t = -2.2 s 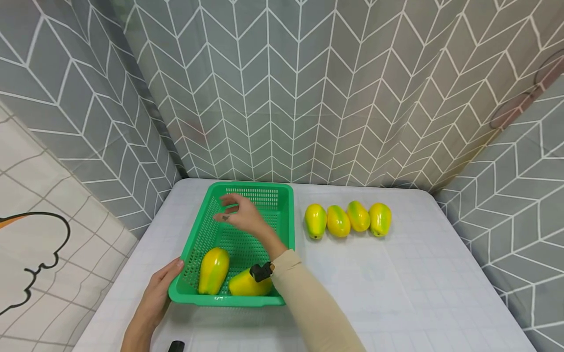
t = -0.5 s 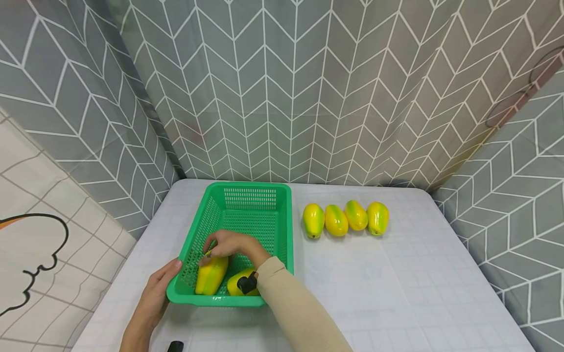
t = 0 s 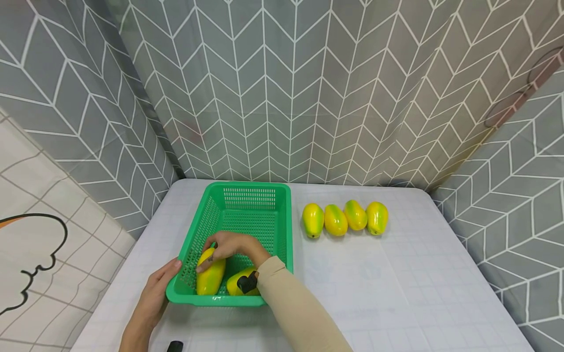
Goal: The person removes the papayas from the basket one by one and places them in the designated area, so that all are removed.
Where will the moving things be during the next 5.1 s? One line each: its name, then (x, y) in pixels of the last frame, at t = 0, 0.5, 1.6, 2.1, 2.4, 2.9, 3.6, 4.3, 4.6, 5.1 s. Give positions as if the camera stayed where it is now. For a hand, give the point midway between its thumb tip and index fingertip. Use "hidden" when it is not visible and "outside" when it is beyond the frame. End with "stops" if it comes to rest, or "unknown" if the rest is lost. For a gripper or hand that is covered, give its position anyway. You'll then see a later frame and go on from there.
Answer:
yellow-green papaya: (211, 271) (210, 269) (218, 247) (223, 238) (226, 234) (236, 224) (251, 217) (269, 211) (278, 207) (298, 205)
right hand: (196, 265) (197, 262) (206, 237) (212, 229) (214, 224) (228, 211) (243, 204) (262, 197) (271, 194) (291, 192)

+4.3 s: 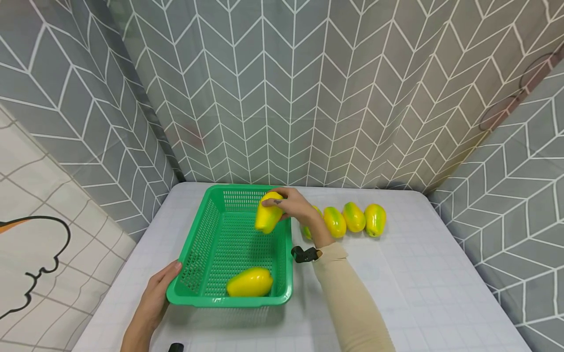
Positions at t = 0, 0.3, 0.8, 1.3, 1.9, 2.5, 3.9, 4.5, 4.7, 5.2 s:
yellow-green papaya: (269, 213) (278, 209) (297, 207) (315, 208) (336, 209) (356, 211) (401, 222) (405, 226) (404, 227) (401, 228)
right hand: (261, 199) (271, 196) (291, 194) (309, 194) (331, 195) (352, 197) (402, 208) (410, 214) (410, 215) (405, 216)

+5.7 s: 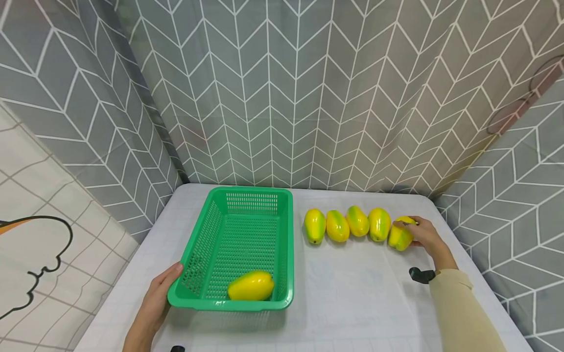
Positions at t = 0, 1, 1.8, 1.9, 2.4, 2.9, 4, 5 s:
right hand: (405, 221) (411, 222) (418, 214) (418, 211) (410, 198) (393, 193) (349, 191) (316, 190)

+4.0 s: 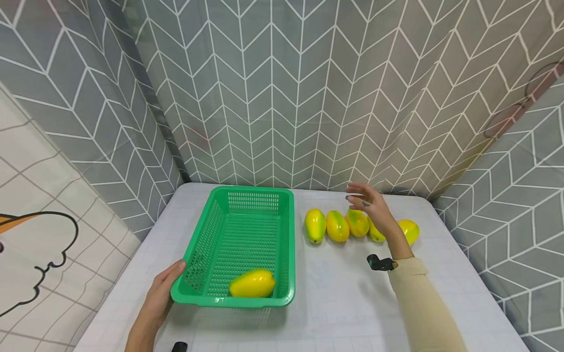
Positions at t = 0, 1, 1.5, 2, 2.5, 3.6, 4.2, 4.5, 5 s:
right hand: (349, 192) (318, 190) (299, 191) (278, 191) (262, 194) (231, 212) (223, 236) (222, 252) (228, 266)

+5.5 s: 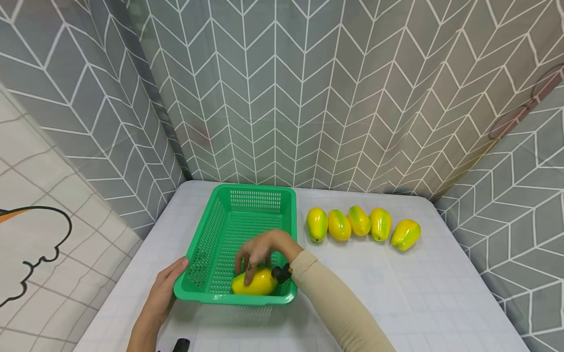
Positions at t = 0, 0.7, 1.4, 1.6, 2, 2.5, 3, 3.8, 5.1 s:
yellow-green papaya: (255, 282) (255, 282) (247, 273) (243, 264) (240, 249) (246, 231) (258, 215) (283, 205) (324, 214)
right hand: (238, 283) (241, 288) (232, 273) (229, 262) (228, 244) (237, 222) (252, 205) (281, 195) (326, 204)

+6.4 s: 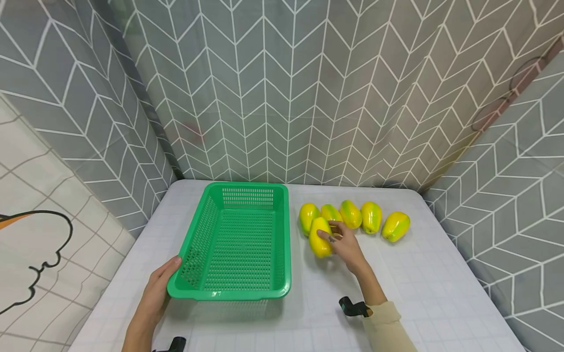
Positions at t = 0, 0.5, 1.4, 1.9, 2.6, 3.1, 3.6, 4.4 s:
yellow-green papaya: (321, 238) (318, 251) (318, 254) (318, 254) (315, 253) (306, 254) stops
right hand: (322, 228) (319, 240) (316, 244) (316, 244) (319, 244) (323, 243) (325, 244) (336, 239)

